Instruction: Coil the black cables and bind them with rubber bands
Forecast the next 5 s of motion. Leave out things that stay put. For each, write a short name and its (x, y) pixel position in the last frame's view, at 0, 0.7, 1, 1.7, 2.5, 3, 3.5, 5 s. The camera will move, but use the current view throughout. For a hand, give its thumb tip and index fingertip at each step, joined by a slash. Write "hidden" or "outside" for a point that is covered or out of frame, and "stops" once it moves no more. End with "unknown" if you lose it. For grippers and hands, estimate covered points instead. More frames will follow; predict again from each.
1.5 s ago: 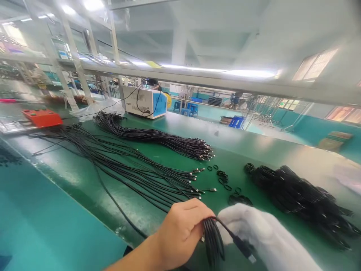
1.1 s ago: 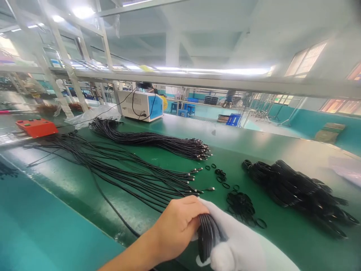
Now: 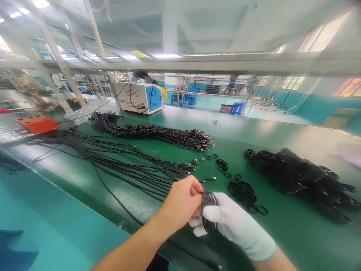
black cable: (209, 211) (209, 204) (205, 209) (254, 185) (241, 189) (248, 206) (237, 202) (240, 205)
black rubber band: hidden hidden hidden hidden (226, 185) (219, 202) hidden (231, 199)
left hand: (199, 201)/(201, 196) (202, 216)/(201, 217) (192, 196)/(198, 195) (203, 179)/(204, 179) (227, 190)/(223, 192) (217, 197)/(211, 202) unknown
right hand: (204, 215)/(194, 213) (205, 200)/(200, 205) (199, 209)/(190, 205) (241, 182)/(234, 177) (230, 185)/(229, 179) (252, 220)/(231, 208) (232, 225)/(222, 206) (249, 219)/(224, 194)

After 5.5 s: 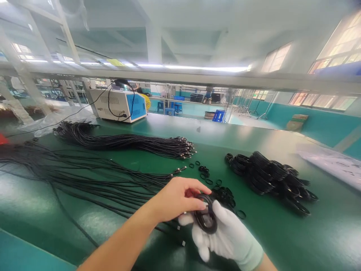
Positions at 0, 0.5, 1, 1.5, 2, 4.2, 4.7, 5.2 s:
black cable: (206, 214) (195, 206) (197, 205) (195, 210) (197, 210) hidden hidden hidden
black cable: hidden hidden hidden hidden hidden hidden (139, 223) (157, 215)
left hand: (205, 206)/(211, 196) (198, 209)/(195, 211) (197, 208)/(195, 212) (185, 200)/(198, 197) (190, 205)/(199, 190) (147, 259)/(144, 256) (146, 217)/(148, 221) (165, 208)/(168, 212)
right hand: (212, 204)/(189, 207) (192, 221)/(187, 203) (194, 220)/(186, 203) (193, 224)/(185, 203) (203, 200)/(187, 209) unknown

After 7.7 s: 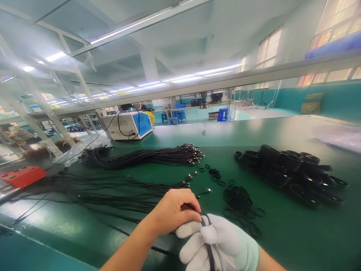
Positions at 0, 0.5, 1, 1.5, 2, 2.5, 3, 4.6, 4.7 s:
black cable: (207, 232) (215, 211) (207, 240) (212, 212) (200, 257) (211, 210) (200, 229) (206, 246) (212, 251)
left hand: (203, 218)/(202, 217) (186, 231)/(191, 235) (199, 217)/(200, 219) (197, 235)/(199, 242) (193, 234)/(194, 235) (185, 224)/(192, 227) (199, 228)/(191, 228) (196, 239)/(206, 232) (203, 249)/(215, 232)
right hand: (208, 238)/(184, 239) (214, 195)/(204, 192) (210, 244)/(200, 240) (209, 194)/(200, 188) (196, 260)/(184, 259) (210, 191)/(201, 185) (194, 219)/(189, 218) (207, 260)/(195, 260) outside

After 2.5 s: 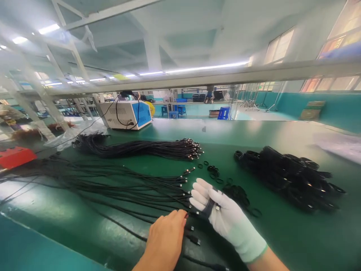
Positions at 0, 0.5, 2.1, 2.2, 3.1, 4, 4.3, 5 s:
black cable: (209, 208) (197, 226) (203, 245) (209, 251) (197, 257) (205, 232) (201, 234) (199, 236)
left hand: (181, 220)/(187, 223) (195, 225)/(187, 224) (192, 236)/(203, 231) (200, 248)/(214, 231) (191, 235)/(205, 233) (197, 223)/(201, 206) (194, 226)/(198, 210) (187, 222)/(191, 214)
right hand: (209, 188)/(200, 181) (192, 216)/(185, 215) (205, 261)/(190, 259) outside (219, 245)/(208, 222) (198, 238)/(189, 240) (193, 241)/(186, 242) (193, 241)/(186, 238)

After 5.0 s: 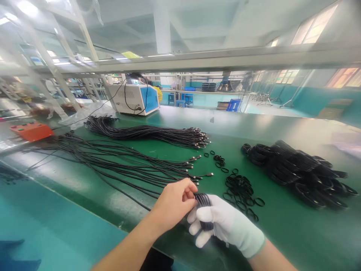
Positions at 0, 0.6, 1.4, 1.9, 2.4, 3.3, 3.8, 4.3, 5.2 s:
black cable: (204, 212) (210, 211) (229, 185) (229, 199) (225, 193) (209, 196) (235, 202) (225, 201) (209, 193)
black rubber band: hidden hidden (209, 177) (209, 202) (204, 194) (199, 191) (217, 196) hidden hidden
left hand: (193, 200)/(197, 194) (195, 198)/(200, 200) (210, 179)/(207, 184) (197, 193)/(197, 198) (196, 219)/(202, 206) (197, 197)/(201, 206) (212, 193)/(204, 186) (212, 185)/(224, 172) (208, 189)/(206, 196)
right hand: (199, 215)/(192, 212) (200, 222)/(194, 217) (217, 183)/(215, 179) (235, 211)/(217, 198) (220, 189)/(211, 185) (200, 207)/(200, 195) (242, 218)/(221, 195) (231, 210)/(201, 191) (207, 203)/(199, 191)

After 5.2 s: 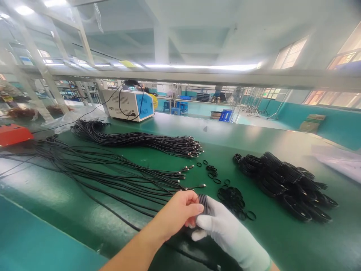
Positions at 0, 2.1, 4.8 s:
black cable: hidden (125, 226) (218, 213)
left hand: (201, 205)/(198, 213) (140, 223)/(142, 214) (210, 213)/(213, 212)

